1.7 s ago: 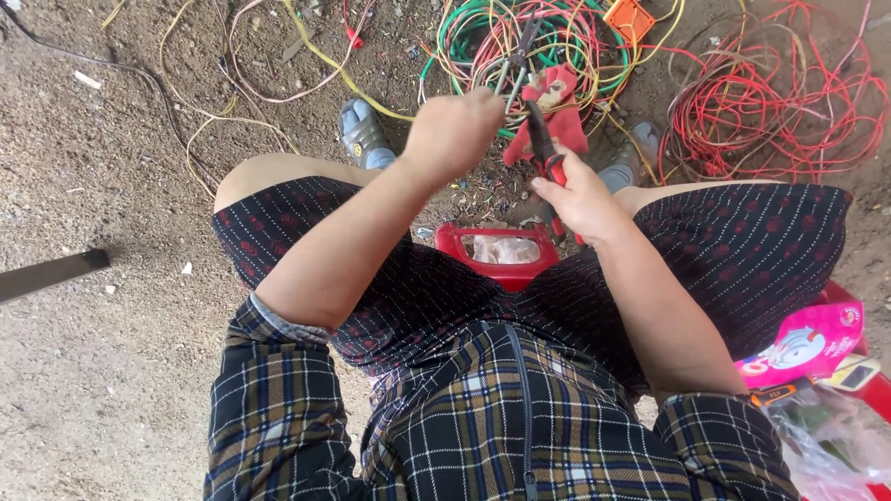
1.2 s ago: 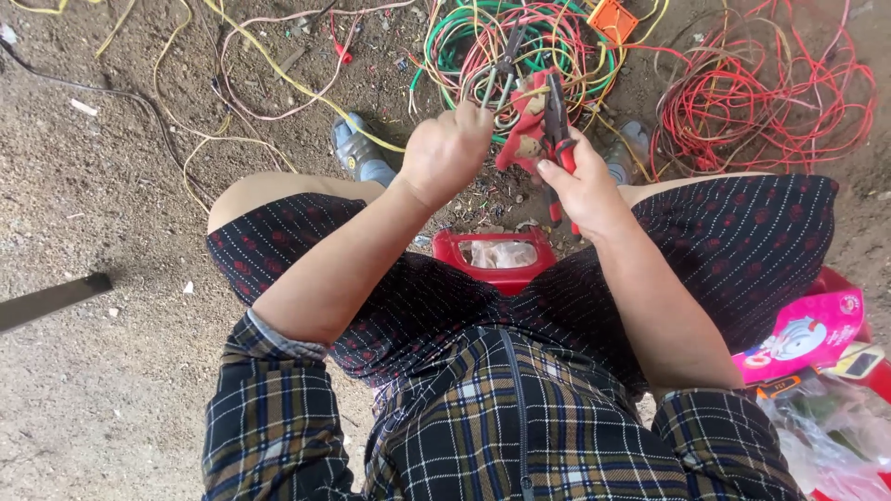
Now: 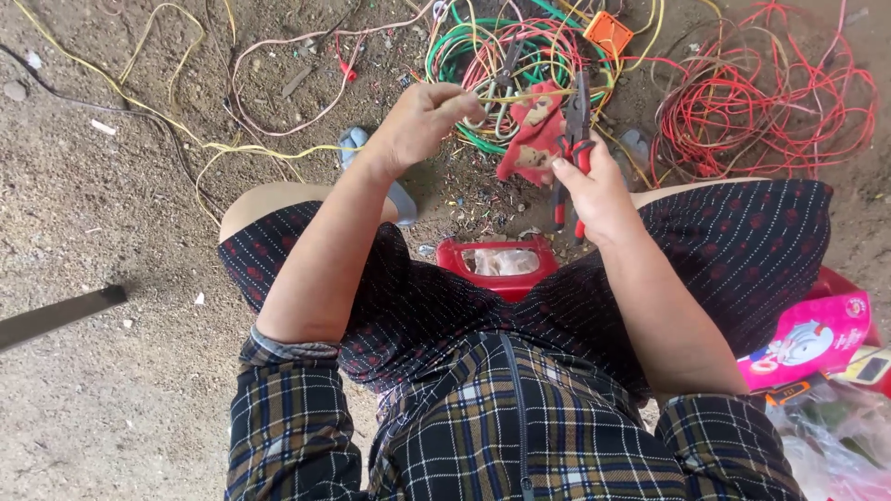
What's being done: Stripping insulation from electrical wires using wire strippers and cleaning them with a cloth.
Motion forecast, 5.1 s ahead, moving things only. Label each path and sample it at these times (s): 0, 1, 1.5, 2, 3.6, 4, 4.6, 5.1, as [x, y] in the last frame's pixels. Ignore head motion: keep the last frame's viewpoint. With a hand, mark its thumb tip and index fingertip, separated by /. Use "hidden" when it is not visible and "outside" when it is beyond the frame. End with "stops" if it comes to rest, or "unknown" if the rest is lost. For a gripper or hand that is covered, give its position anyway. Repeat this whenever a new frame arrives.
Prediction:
red and black pliers: [576, 146] [530, 179] [601, 151] [531, 164] [560, 158] [563, 154] [581, 163] [555, 187]
long yellow wire: [320, 147] [379, 135] [238, 124] [166, 130] [240, 141] [281, 163] [351, 184] [400, 150]
left hand: [482, 109]/[486, 123] [492, 146]/[484, 162] [333, 117]/[332, 109] outside [16, 301]/outside [243, 205]/[235, 197] [540, 152]/[544, 166] [506, 173]/[508, 166]
right hand: [557, 161]/[564, 142] [519, 203]/[509, 183] [583, 158]/[587, 126] [524, 178]/[516, 152] [553, 157]/[547, 131] [544, 166]/[553, 138] [559, 184]/[574, 146] [541, 214]/[550, 178]

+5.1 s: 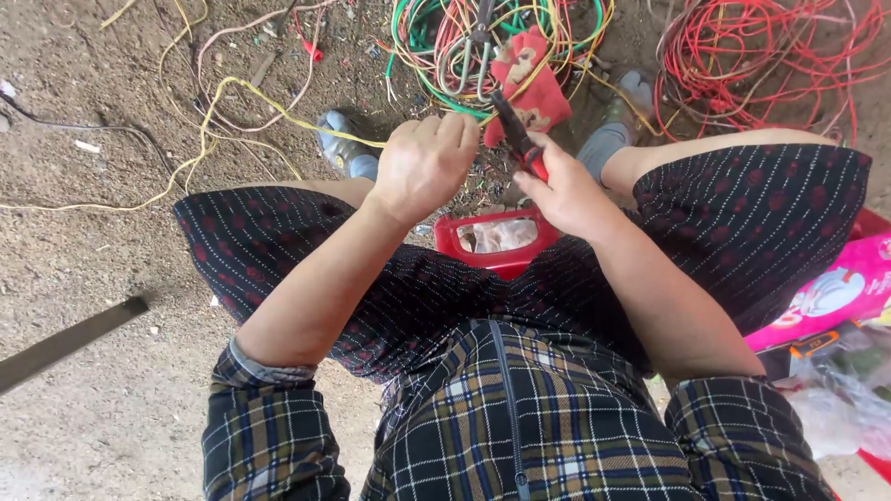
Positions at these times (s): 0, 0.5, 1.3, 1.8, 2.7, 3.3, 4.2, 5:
red and black pliers: [526, 150] [520, 131] [514, 157] [509, 162] [514, 158] [517, 156] [497, 169] [515, 141]
long yellow wire: [341, 135] [295, 163] [311, 123] [311, 130] [323, 128] [331, 128] [334, 137] [307, 140]
left hand: [464, 144]/[466, 135] [457, 118]/[464, 140] [449, 134]/[438, 149] [444, 144]/[445, 156] [437, 146]/[430, 151] [441, 141]/[434, 146] [447, 133]/[441, 142] [443, 147]/[438, 155]
right hand: [513, 183]/[521, 140] [508, 146]/[519, 95] [499, 176]/[496, 158] [494, 183]/[493, 155] [495, 177]/[491, 153] [497, 172]/[498, 157] [486, 185]/[479, 165] [505, 161]/[504, 131]

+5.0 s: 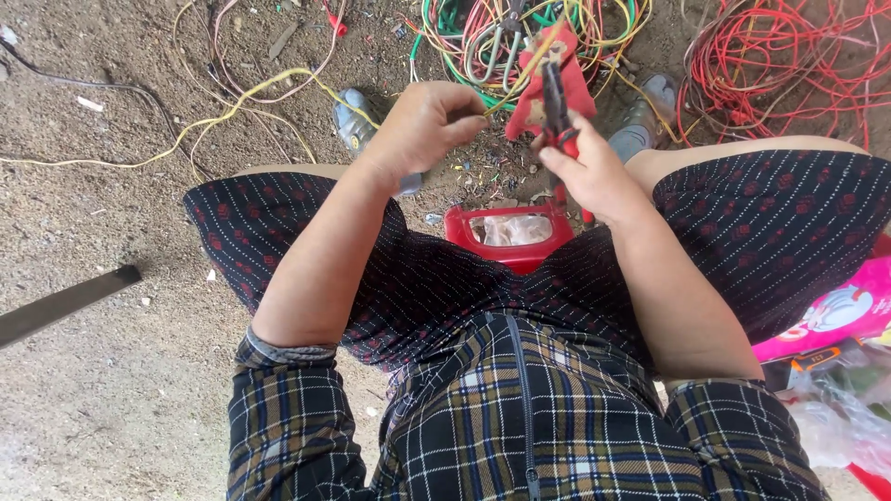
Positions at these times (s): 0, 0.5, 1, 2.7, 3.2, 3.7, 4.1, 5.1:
red and black pliers: [558, 128] [539, 143] [533, 147] [568, 126] [588, 115] [615, 116] [599, 133] [547, 139]
long yellow wire: [348, 106] [354, 118] [364, 119] hidden [373, 118] [433, 141] [356, 146] [361, 157]
left hand: [487, 127]/[481, 134] [481, 111]/[469, 117] [469, 94]/[478, 108] unknown
right hand: [546, 148]/[547, 117] [527, 163]/[523, 137] [518, 161]/[510, 136] [556, 121]/[547, 93] [572, 117]/[579, 93] [591, 128]/[600, 90] [580, 145]/[588, 108] [536, 165]/[545, 115]

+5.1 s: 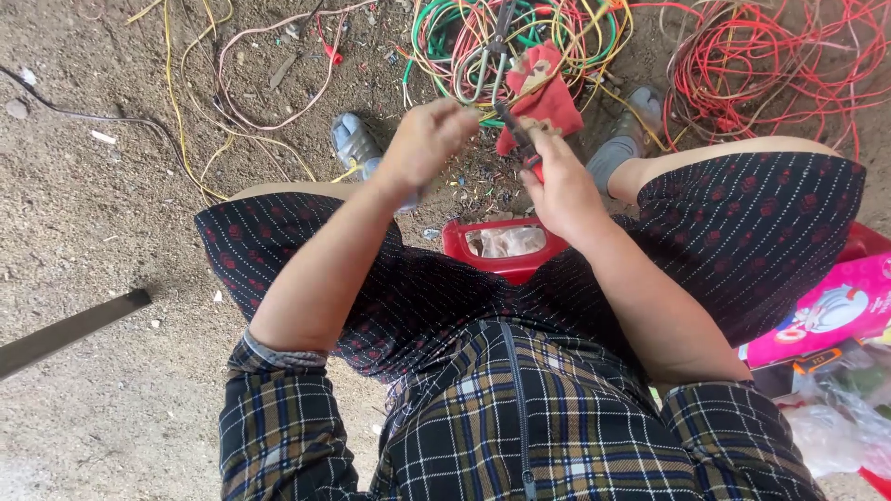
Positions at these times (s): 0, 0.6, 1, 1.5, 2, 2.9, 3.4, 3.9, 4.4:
red and black pliers: [526, 150] [510, 173] [521, 153] [516, 159] [520, 176] [533, 156] [517, 171] [539, 147] [548, 144]
long yellow wire: [348, 173] [339, 127] [484, 106] [475, 102] [353, 122] [343, 155] [342, 154] [323, 161] [343, 146]
left hand: [475, 114]/[467, 128] [460, 124]/[454, 136] [464, 126]/[459, 134] [456, 120]/[457, 127] [472, 143]/[465, 144] [469, 154]/[477, 148] [453, 133]/[465, 115] [422, 123]/[427, 144] [442, 166]/[444, 173]
right hand: [517, 176]/[523, 128] [501, 191]/[491, 175] [500, 173]/[511, 138] [505, 186]/[510, 140] [507, 191]/[500, 177] [520, 177]/[523, 134] [508, 188]/[495, 167] [526, 166]/[516, 144] [533, 158]/[540, 130]

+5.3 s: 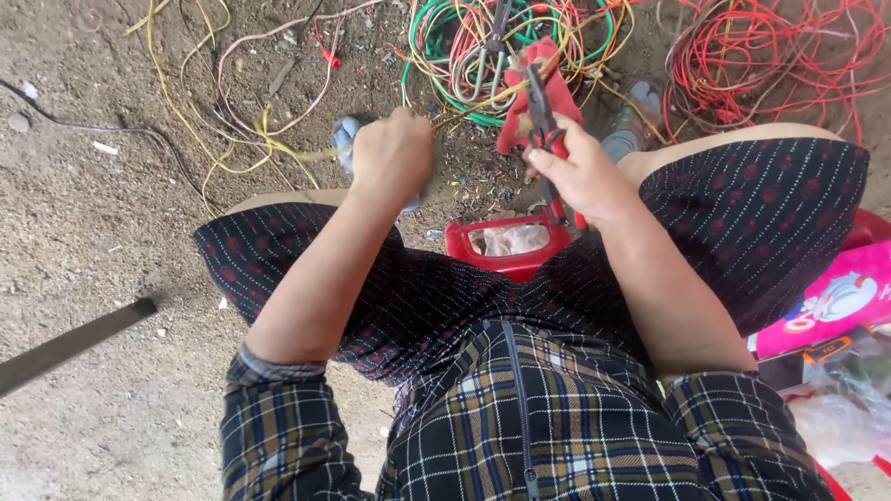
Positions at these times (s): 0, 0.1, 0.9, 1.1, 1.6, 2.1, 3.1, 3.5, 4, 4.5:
red and black pliers: [546, 136] [541, 138] [538, 146] [535, 145] [534, 137] [492, 143] [491, 16] [484, 48] stops
long yellow wire: [320, 154] [319, 188] [318, 137] [318, 146] [323, 159] [253, 158] outside outside [211, 84] [250, 178]
red cloth with tan patches: [546, 92] [546, 92] [546, 92] [546, 92] [546, 92] [546, 92] [546, 92] [542, 73] [558, 26] [441, 109]
left hand: [430, 139]/[416, 146] [408, 117]/[406, 130] [415, 106]/[429, 120] [422, 106]/[434, 115] [454, 126]/[450, 140] [376, 68]/[376, 81] [311, 1]/outside [322, 6]/outside outside outside
right hand: [536, 153]/[536, 123] [529, 159]/[529, 121] [527, 166]/[515, 145] [523, 165]/[518, 144] [517, 160]/[521, 128] [485, 171]/[485, 112] [463, 47]/[499, 8] [518, 64]/[560, 33] [572, 42]/[572, 26] [465, 139]/[461, 30]

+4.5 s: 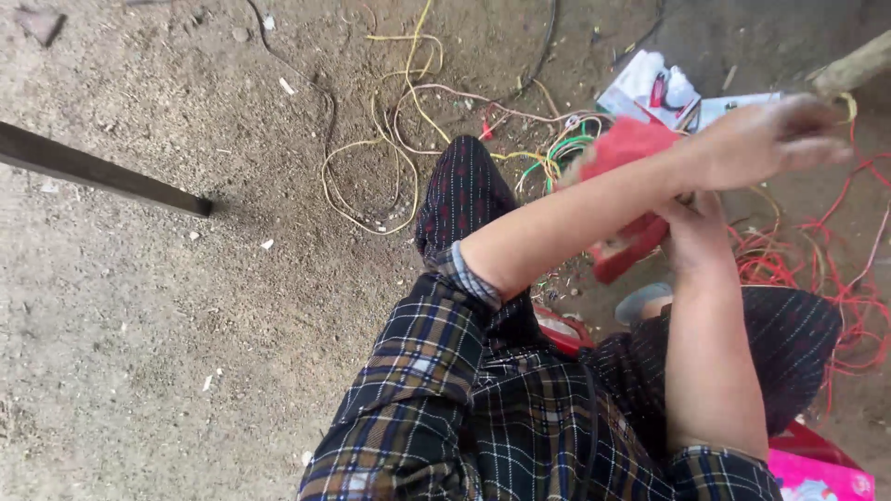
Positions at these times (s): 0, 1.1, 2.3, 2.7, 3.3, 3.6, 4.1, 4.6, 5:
long yellow wire: [515, 154] hidden [713, 157] [727, 145] [717, 156] [800, 164] [701, 127] [801, 192] [699, 119]
red cloth with tan patches: [622, 188] [691, 164] hidden [828, 200] [705, 189] [672, 179] [817, 210] [648, 184] [805, 198]
left hand: [823, 140]/[817, 127] [879, 34]/[860, 60] [667, 169]/[659, 171] [677, 159]/[680, 168] [677, 163]/[686, 173] [690, 170]/[691, 170] [622, 124]/[608, 139] [661, 178]/[653, 184] [594, 114]/[578, 129]
right hand: [677, 189]/[702, 139] [758, 169]/[775, 154] unknown

